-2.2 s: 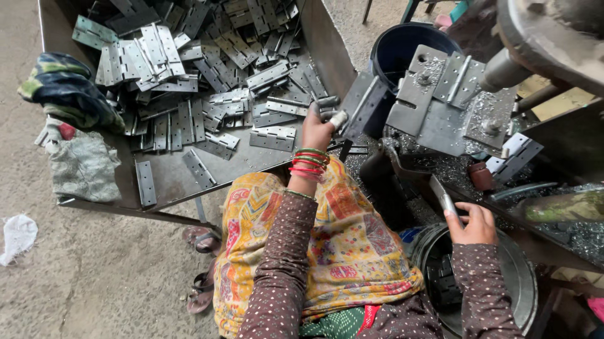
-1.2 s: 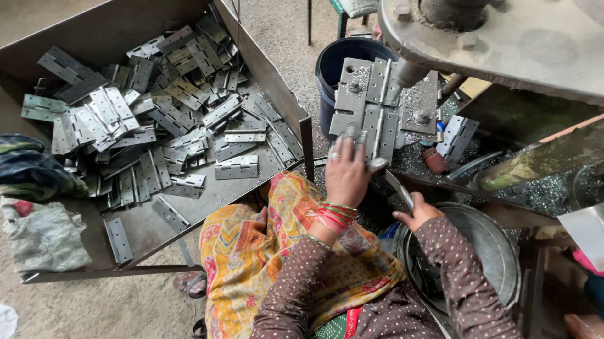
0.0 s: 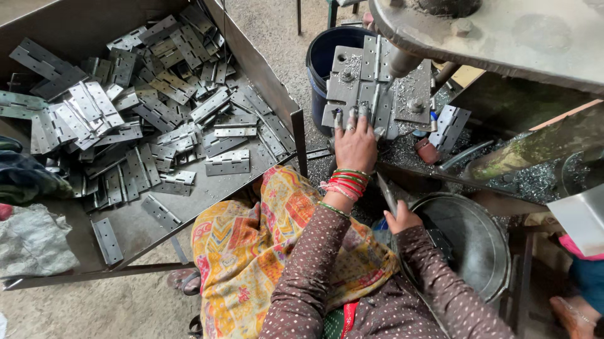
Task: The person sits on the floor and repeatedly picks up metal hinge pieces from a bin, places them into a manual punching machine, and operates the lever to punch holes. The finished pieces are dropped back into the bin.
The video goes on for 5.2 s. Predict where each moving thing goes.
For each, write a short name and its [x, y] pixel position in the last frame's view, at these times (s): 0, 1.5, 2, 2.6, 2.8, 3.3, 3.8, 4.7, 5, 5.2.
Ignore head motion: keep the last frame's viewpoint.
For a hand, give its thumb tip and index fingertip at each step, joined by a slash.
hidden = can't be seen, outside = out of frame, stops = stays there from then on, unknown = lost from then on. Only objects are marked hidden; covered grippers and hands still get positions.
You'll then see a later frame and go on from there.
metal machine lever handle: [388, 195] [391, 192] [387, 197] [392, 181] [392, 182] [392, 179] [395, 181] [389, 192] [391, 188] [392, 183]
steel butt hinge: [376, 104] [378, 82] [378, 69] [380, 136] [383, 132] [363, 116] [377, 107] [376, 105] [376, 105] [376, 93]
left hand: [369, 134]/[366, 123] [373, 118]/[370, 116] [369, 103]/[368, 102] [374, 156]/[373, 146] [379, 139]/[379, 132] [366, 137]/[344, 119] [379, 129]/[370, 119] [374, 125]/[368, 116] [369, 132]/[365, 126] [371, 117]/[368, 107]
right hand: [382, 208]/[399, 196] [382, 209]/[400, 194] [381, 211]/[397, 199] [402, 189]/[420, 176] [403, 187]/[420, 175] [402, 190]/[416, 177] [400, 191]/[413, 180] [384, 205]/[400, 196] [384, 209]/[403, 191] [386, 205]/[404, 197]

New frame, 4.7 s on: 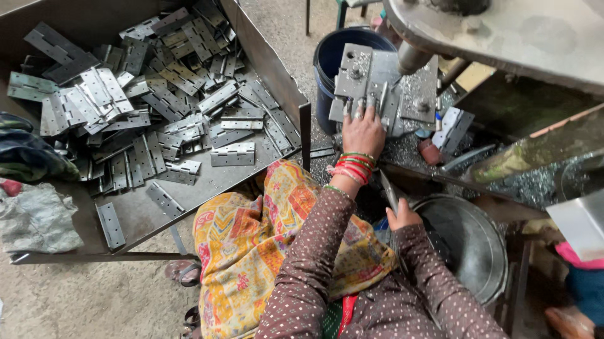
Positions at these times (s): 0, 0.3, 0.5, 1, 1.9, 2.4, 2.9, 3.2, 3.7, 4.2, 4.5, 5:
metal machine lever handle: [390, 192] [392, 188] [394, 184] [395, 181] [390, 194] [416, 175] [432, 181] [431, 180] [415, 181] [396, 182] [393, 183] [391, 189]
steel butt hinge: [382, 104] [381, 103] [382, 92] [383, 88] [386, 68] [387, 67] [387, 67] [387, 67] [387, 67] [387, 67] [387, 67] [386, 61]
steel butt hinge: [232, 154] [232, 154] [232, 154] [232, 154] [232, 154] [232, 154] [256, 156] [254, 150] [234, 149] [308, 129] [381, 111] [380, 106]
steel butt hinge: [230, 137] [230, 137] [230, 137] [230, 137] [230, 137] [230, 137] [230, 137] [240, 132] [244, 135] [237, 142] stops
left hand: [379, 124]/[373, 116] [373, 131]/[369, 125] [376, 117]/[373, 107] [376, 128]/[373, 124] [378, 110]/[376, 109] [270, 145]/[253, 132] [258, 155]/[227, 144] [253, 152]/[233, 149] [244, 158]/[243, 151] [304, 150]/[310, 137] [385, 146]/[387, 125] [373, 138]/[371, 131]
right hand: [384, 205]/[400, 197] [384, 208]/[403, 192] [386, 205]/[405, 198] [391, 203]/[412, 195] [385, 205]/[400, 203] [411, 196]/[426, 198] [427, 201]/[441, 204] [425, 200]/[439, 201] [410, 199]/[423, 198] [390, 202]/[410, 200] [387, 201]/[407, 197] [385, 206]/[402, 202]

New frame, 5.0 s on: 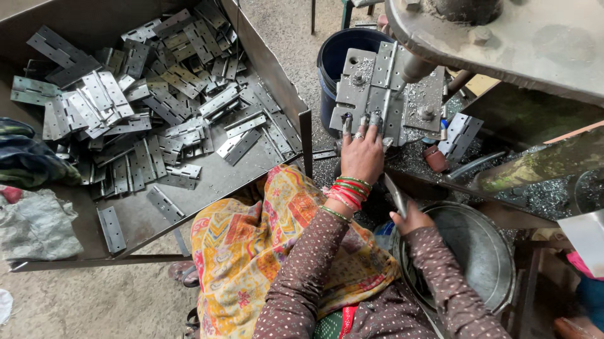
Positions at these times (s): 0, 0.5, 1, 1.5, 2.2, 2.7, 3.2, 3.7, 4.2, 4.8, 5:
steel butt hinge: [384, 113] [386, 104] [386, 102] [391, 86] [388, 79] [401, 150] [377, 116] [386, 110] [385, 112] [387, 107] [389, 100]
left hand: [377, 144]/[375, 137] [379, 136]/[377, 133] [378, 133]/[377, 129] [383, 123]/[382, 119] [380, 114]/[379, 115] [389, 158]/[390, 152] [377, 137]/[364, 118] [382, 132]/[377, 120] [379, 138]/[375, 126] [381, 132]/[377, 122] [387, 125]/[381, 121]
right hand: [389, 212]/[406, 208] [395, 206]/[415, 201] [388, 211]/[408, 202] [387, 214]/[407, 203] [399, 211]/[416, 201] [405, 194]/[426, 180] [406, 197]/[423, 185] [394, 209]/[417, 191] [392, 210]/[413, 202] [392, 212]/[413, 202] [390, 213]/[405, 207]

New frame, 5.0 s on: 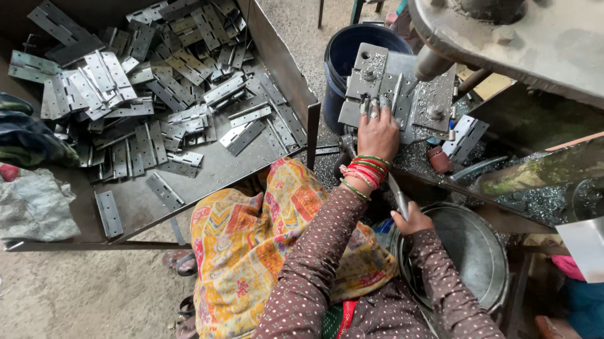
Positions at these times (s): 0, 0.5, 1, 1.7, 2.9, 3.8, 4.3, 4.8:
metal machine lever handle: [398, 196] [394, 198] [403, 185] [395, 196] [421, 182] hidden hidden hidden
steel butt hinge: [396, 98] [395, 96] [397, 88] [399, 85] [401, 70] stops
steel butt hinge: [243, 137] [243, 137] [243, 137] [243, 137] [243, 137] [240, 136] [238, 136] [255, 110]
left hand: [393, 124]/[386, 119] [393, 121]/[387, 116] [388, 121]/[385, 113] [393, 120]/[389, 111] [288, 133]/[283, 118] [282, 128]/[276, 114] [287, 117]/[274, 95] [276, 112]/[264, 92]
right hand: [389, 212]/[404, 206] [386, 208]/[403, 203] [395, 207]/[414, 201] [387, 211]/[405, 205] [415, 204]/[429, 204] unknown

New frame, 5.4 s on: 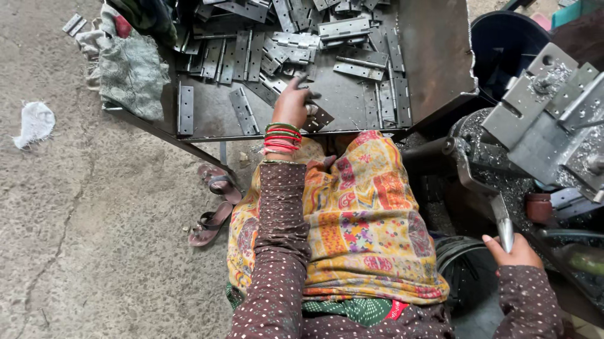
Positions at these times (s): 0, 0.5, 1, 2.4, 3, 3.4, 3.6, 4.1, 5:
metal machine lever handle: [503, 223] [472, 217] [459, 216] [444, 220] [444, 220] [446, 219] [442, 219] [465, 218] [467, 218]
steel butt hinge: [310, 113] [322, 114] [535, 160] [543, 127] [557, 116] [563, 100] [565, 101] [529, 180] [525, 147]
left hand: [314, 112]/[317, 95] [317, 112]/[321, 108] [495, 188]/[507, 174] [490, 153]/[491, 143] [500, 144]/[500, 136] [506, 130]/[501, 128] [504, 128]/[499, 128] [483, 191]/[490, 181] [496, 169]/[490, 143]
right hand: [484, 238]/[498, 246] [456, 232]/[474, 237] [442, 227]/[463, 234] [428, 227]/[453, 226] [427, 230]/[451, 231] [430, 232]/[453, 233] [426, 230]/[450, 231] [461, 225]/[494, 222] [460, 229]/[485, 224]

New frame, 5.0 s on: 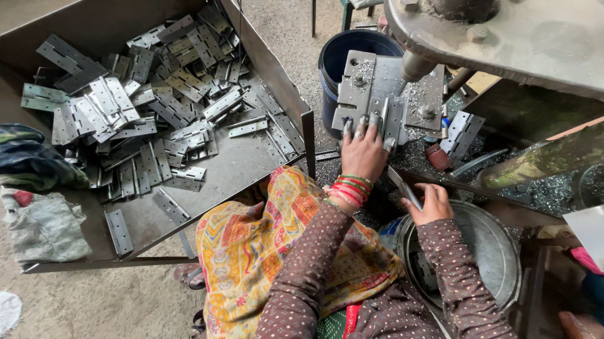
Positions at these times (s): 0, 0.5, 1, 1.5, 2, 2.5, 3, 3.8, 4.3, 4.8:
metal machine lever handle: [404, 188] [392, 198] [363, 195] [363, 181] [382, 189] [390, 198] [394, 199] [449, 161] [450, 163] [433, 170]
steel butt hinge: [383, 119] [383, 109] [350, 110] [347, 101] [367, 100] [382, 89] [391, 74] hidden hidden [416, 64]
steel butt hinge: [172, 206] [172, 206] [172, 206] [172, 206] [172, 206] [172, 206] [172, 206] [161, 202] [167, 193] [180, 164]
left hand: [390, 142]/[374, 125] [379, 135]/[373, 129] [351, 135]/[348, 116] [346, 124]/[341, 116] [365, 137]/[361, 136] [375, 126]/[372, 119] [381, 119]/[379, 122] [187, 185]/[175, 186] [189, 187]/[181, 188] [206, 176]/[193, 164]
right hand: [404, 200]/[420, 185] [385, 216]/[402, 205] [364, 215]/[374, 210] [360, 209]/[372, 203] [378, 215]/[397, 206] [385, 219]/[405, 207] [390, 213]/[405, 212] [441, 184]/[452, 185] [440, 184]/[452, 187] [429, 190]/[447, 189]

